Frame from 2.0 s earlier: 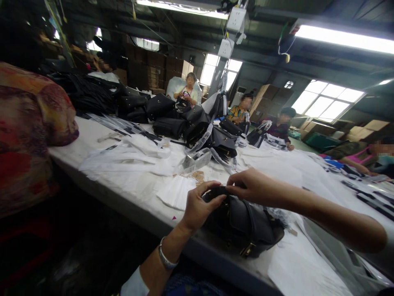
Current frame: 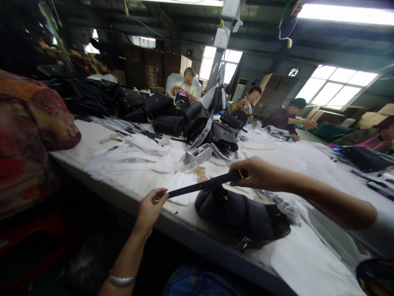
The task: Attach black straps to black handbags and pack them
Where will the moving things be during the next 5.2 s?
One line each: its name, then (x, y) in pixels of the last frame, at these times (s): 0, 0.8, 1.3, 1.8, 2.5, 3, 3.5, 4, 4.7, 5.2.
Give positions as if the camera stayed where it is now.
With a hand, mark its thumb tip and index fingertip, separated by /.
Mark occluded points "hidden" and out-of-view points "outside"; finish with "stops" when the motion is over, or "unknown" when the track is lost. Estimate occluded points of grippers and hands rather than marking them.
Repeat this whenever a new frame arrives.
black handbag: (241, 218) (253, 214) (251, 216) (250, 214) (248, 216) (246, 216) (251, 217) (255, 217) (295, 226) (293, 228)
short black buckle strap: (206, 183) (233, 181) (229, 180) (232, 182) (234, 183) (233, 184) (235, 185) (234, 183) (255, 176) (260, 183)
plastic-wrapped black strap: (278, 200) (278, 200) (278, 200) (278, 200) (278, 200) (278, 200) (278, 200) (278, 200) (278, 200) (319, 182)
left hand: (169, 193)/(166, 189) (222, 191)/(222, 185) (218, 188)/(219, 184) (222, 189)/(222, 188) (222, 191)/(222, 187) (225, 191)/(220, 188) (226, 193)/(223, 189) (223, 186)/(225, 183) (259, 169)/(260, 180) (273, 180)/(261, 186)
right hand: (233, 185)/(233, 182) (240, 199)/(238, 191) (230, 193)/(224, 187) (225, 191)/(229, 191) (226, 193)/(227, 193) (227, 194)/(226, 193) (228, 197)/(229, 190) (229, 196)/(226, 187) (284, 175)/(272, 171) (305, 173)/(292, 174)

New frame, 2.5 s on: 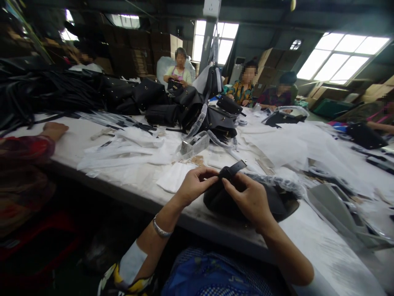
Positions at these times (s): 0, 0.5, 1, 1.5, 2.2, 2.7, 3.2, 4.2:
black handbag: (246, 201) (245, 201) (249, 202) (253, 202) (296, 211) (293, 212) (312, 215) (332, 227)
short black buckle strap: (231, 169) (231, 170) (233, 171) (231, 169) (252, 160) (258, 168) (261, 165) (264, 185)
plastic-wrapped black strap: (278, 182) (278, 182) (278, 182) (278, 182) (278, 182) (316, 161) (317, 150) (318, 166)
left hand: (219, 178)/(219, 175) (222, 178)/(218, 176) (223, 180)/(220, 176) (220, 174)/(222, 170) (257, 152)/(258, 164) (273, 163)/(260, 171) (274, 163)/(266, 154) (305, 142)/(286, 166)
right hand: (224, 180)/(225, 180) (224, 181)/(224, 180) (226, 184)/(227, 177) (226, 183)/(223, 174) (285, 157)/(272, 154) (309, 152)/(294, 155) (286, 169)/(270, 150) (279, 170)/(252, 176)

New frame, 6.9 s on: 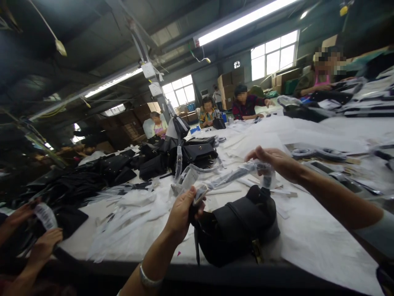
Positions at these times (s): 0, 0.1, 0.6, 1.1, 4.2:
black handbag: (237, 229) (238, 231) (240, 229) (238, 231) (187, 158)
short black buckle strap: (194, 215) (195, 219) (194, 226) (192, 234) hidden
plastic-wrapped black strap: (233, 174) (232, 176) (226, 182) (222, 195) hidden
left hand: (196, 188)/(206, 203) (195, 189)/(206, 205) (200, 202)/(200, 181) (183, 216)/(186, 212) (165, 127)/(168, 130)
right hand: (253, 147)/(246, 164) (246, 151)/(241, 166) (212, 175)/(219, 179) (247, 187)/(242, 182) (206, 193)/(203, 192)

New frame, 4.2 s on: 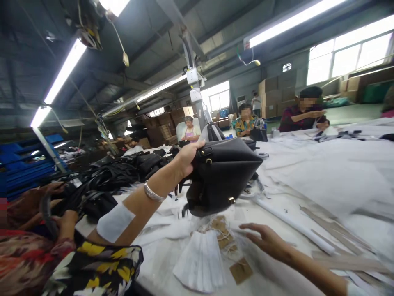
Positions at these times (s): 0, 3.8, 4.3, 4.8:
black handbag: (222, 177) (235, 171) stops
plastic-wrapped black strap: hidden (164, 176) (167, 168) (196, 207)
left hand: (206, 141)/(210, 144) (164, 172)/(165, 173) (170, 167)/(170, 165) (196, 212)/(196, 217)

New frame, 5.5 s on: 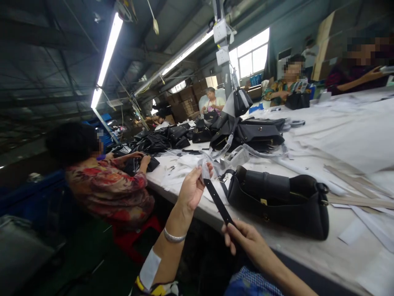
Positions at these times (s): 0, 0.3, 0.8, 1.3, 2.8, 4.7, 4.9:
plastic-wrapped black strap: (207, 174) (207, 187) (231, 235) (245, 266) (278, 257) (329, 165) (363, 176)
left hand: (202, 167)/(206, 164) (203, 180)/(206, 176) (216, 264)/(217, 276) (210, 277)/(205, 285) (243, 251)/(263, 250) unknown
right hand: (226, 222)/(221, 232) (238, 251)/(231, 258) (257, 195)/(239, 191) (300, 228)/(284, 225) (307, 261)/(297, 253) outside outside

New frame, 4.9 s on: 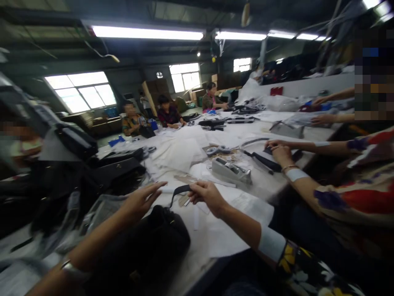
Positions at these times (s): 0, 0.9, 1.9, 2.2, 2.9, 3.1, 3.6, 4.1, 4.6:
black handbag: (151, 247) (143, 254) (132, 266) (132, 265) (148, 261) (150, 260) (149, 262) (148, 261) (135, 271)
plastic-wrapped black strap: (175, 192) (158, 208) (166, 219) (167, 218) (165, 224) (176, 222) (179, 221) (165, 221) (164, 218)
left hand: (161, 193)/(165, 185) (162, 208)/(159, 216) (166, 220)/(156, 230) (164, 221)/(163, 210) (174, 230)/(170, 220) (169, 231)/(167, 222) (168, 230)/(165, 219) (170, 230)/(167, 219) (170, 228)/(159, 232)
right hand: (189, 185)/(190, 192) (167, 218)/(163, 211) (164, 228)/(163, 218) (167, 224)/(165, 215) (176, 220)/(176, 225) (192, 216)/(193, 221) (202, 215)/(199, 218) (178, 219)/(175, 215) (171, 227)/(169, 227)

